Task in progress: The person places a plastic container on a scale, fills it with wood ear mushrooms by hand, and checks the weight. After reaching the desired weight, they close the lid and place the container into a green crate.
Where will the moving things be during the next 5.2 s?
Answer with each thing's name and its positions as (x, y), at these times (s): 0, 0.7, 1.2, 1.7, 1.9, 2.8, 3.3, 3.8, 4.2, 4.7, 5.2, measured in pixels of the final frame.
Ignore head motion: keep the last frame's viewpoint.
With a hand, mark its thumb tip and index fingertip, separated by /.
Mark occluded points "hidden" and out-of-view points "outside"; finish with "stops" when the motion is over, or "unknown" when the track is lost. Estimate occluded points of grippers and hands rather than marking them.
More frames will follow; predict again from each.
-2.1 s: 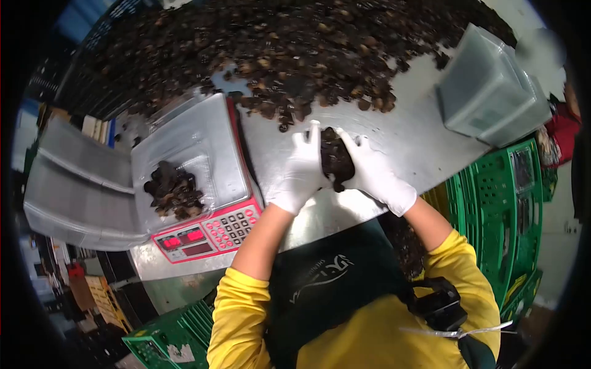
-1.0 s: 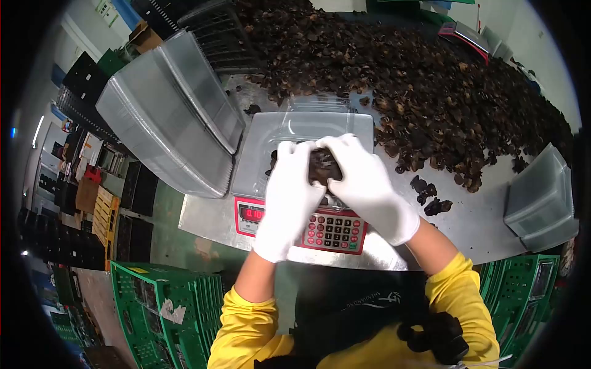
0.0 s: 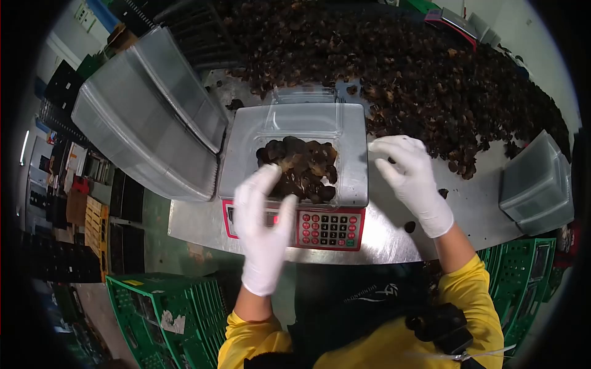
clear plastic clamshell container: (298, 155) (298, 155) (298, 155) (298, 155) (298, 155) (305, 153) (306, 157) (305, 150) (304, 150) (296, 157) (300, 168)
single wood ear mushroom: hidden (430, 221) (430, 221) (427, 220) (382, 194) hidden hidden hidden hidden hidden hidden
left hand: (297, 203)/(284, 171) (408, 233)/(411, 224) (354, 193)/(357, 182) (245, 169)/(241, 156) (246, 176)/(244, 164) (242, 113)/(243, 113) (208, 116)/(243, 106) (222, 100)/(245, 94) (225, 98)/(247, 91) (219, 114)/(243, 101) (269, 198)/(265, 189)
right hand: (381, 162)/(375, 152) (458, 203)/(458, 196) (440, 215)/(441, 208) (422, 224)/(426, 211) (377, 204)/(374, 186) (363, 212)/(361, 184) (412, 171)/(407, 165) (411, 180)/(406, 167) (407, 150)/(398, 139) (323, 156)/(315, 142) (347, 193)/(345, 186)

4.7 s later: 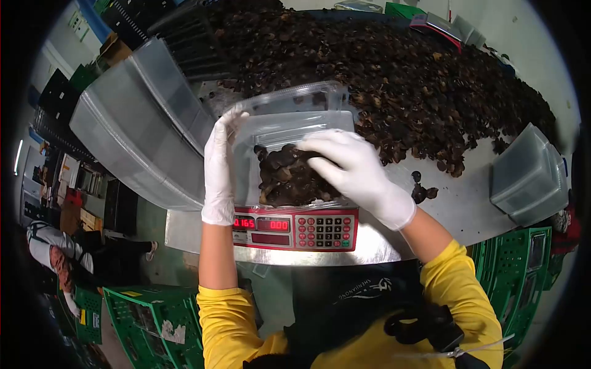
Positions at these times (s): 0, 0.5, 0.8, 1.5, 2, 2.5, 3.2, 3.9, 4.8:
clear plastic clamshell container: (291, 161) (295, 173) (296, 174) (217, 224) (155, 339) (158, 347) hidden hidden hidden
handful of wood ear mushrooms: (291, 175) (295, 173) (296, 175) (228, 218) (160, 342) hidden hidden hidden hidden
left hand: (218, 122)/(239, 111) (266, 202)/(261, 195) (262, 215)/(255, 193) (222, 276)/(206, 259) (156, 359)/(156, 357) (162, 334)/(164, 338) (81, 206)/(71, 194) (75, 96)/(76, 98) (304, 208)/(302, 185)
right hand: (316, 159)/(308, 147) (340, 195)/(338, 188) (349, 201)/(349, 190) (279, 220)/(276, 213) (244, 266)/(237, 256) (294, 249)/(283, 245) (370, 233)/(359, 228) (435, 211)/(431, 206) (435, 194)/(435, 188)

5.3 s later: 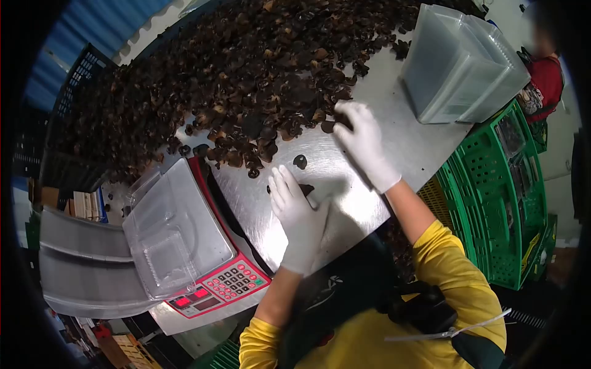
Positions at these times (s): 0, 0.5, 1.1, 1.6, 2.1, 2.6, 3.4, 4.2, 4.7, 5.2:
handful of wood ear mushrooms: hidden (289, 211) (300, 196) (313, 199) (314, 199) (305, 200) stops
left hand: (325, 200)/(286, 170) (302, 218)/(264, 194) (312, 215)/(275, 186) (324, 206)/(315, 192) (294, 161)/(286, 143) (285, 143)/(279, 140) (290, 134)/(282, 128) (281, 152)/(278, 149) (277, 186)/(276, 175) (337, 294)/(343, 276)
right hand: (337, 130)/(339, 111) (341, 137)/(338, 125) (316, 189)/(309, 170) (323, 165)/(320, 154) (324, 174)/(322, 161) (330, 144)/(334, 141) (345, 159)/(348, 156) (324, 159)/(320, 152) (313, 162)/(312, 159) (396, 216)/(394, 209)

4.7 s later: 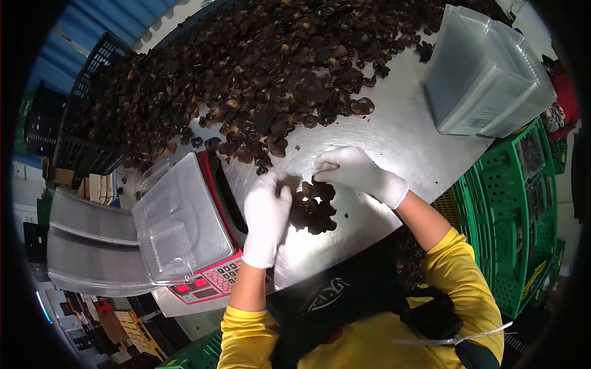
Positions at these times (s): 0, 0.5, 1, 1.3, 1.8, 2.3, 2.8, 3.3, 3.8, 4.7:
left hand: (283, 188)/(282, 176) (321, 307)/(330, 292) (367, 284)/(357, 277) (313, 218)/(287, 189) (304, 211)/(260, 194) (304, 210)/(263, 192) (304, 209)/(266, 191) (303, 210)/(266, 190) (301, 209)/(267, 190) (301, 242)/(265, 182)
right hand: (321, 166)/(321, 162) (401, 230)/(401, 222) (285, 135)/(271, 123) (303, 170)/(296, 153) (282, 180)/(279, 176) (263, 122)/(266, 117) (342, 177)/(333, 172) (298, 166)/(292, 153) (299, 127)/(297, 110) (321, 201)/(314, 158)

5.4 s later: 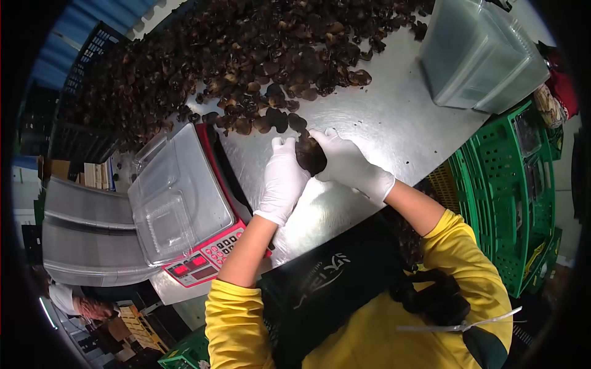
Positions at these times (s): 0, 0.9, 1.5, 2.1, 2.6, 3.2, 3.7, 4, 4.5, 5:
handful of wood ear mushrooms: (310, 154) (162, 229) stops
left hand: (306, 171)/(295, 145) (164, 246)/(132, 219) (316, 198)/(283, 165) (312, 189)/(270, 171) unknown
right hand: (321, 176)/(314, 133) (182, 213)/(169, 181) (280, 117)/(273, 94) (267, 110)/(266, 102) (234, 124)/(227, 116) (226, 130)/(226, 129) (398, 181)/(400, 180) (318, 135)/(318, 127) (269, 131)/(257, 117) (245, 96)/(239, 86)

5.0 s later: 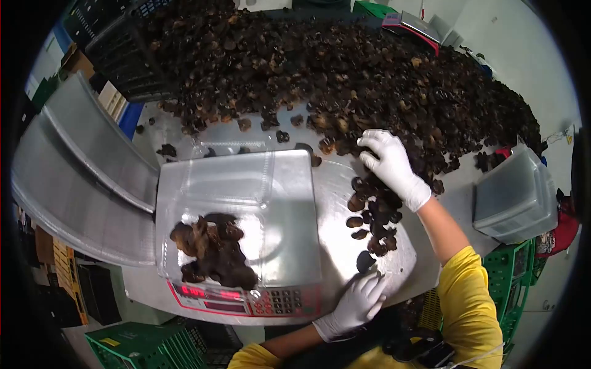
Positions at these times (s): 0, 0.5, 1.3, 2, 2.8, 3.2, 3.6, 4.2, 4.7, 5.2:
left hand: (383, 300)/(390, 277) (379, 295)/(384, 267) (378, 302)/(385, 283) (373, 271)/(362, 243) (372, 272)/(363, 242) (374, 271)/(359, 243) (372, 272)/(356, 242) (373, 271)/(352, 241) stops
right hand: (362, 157)/(360, 143) (361, 106)/(362, 102) (425, 265)/(427, 251) (401, 151)/(406, 152) (433, 212)/(434, 208) (414, 204)/(417, 198) (376, 190)/(381, 170) (406, 190)/(408, 186) (389, 193)/(389, 179) (406, 206)/(403, 198)

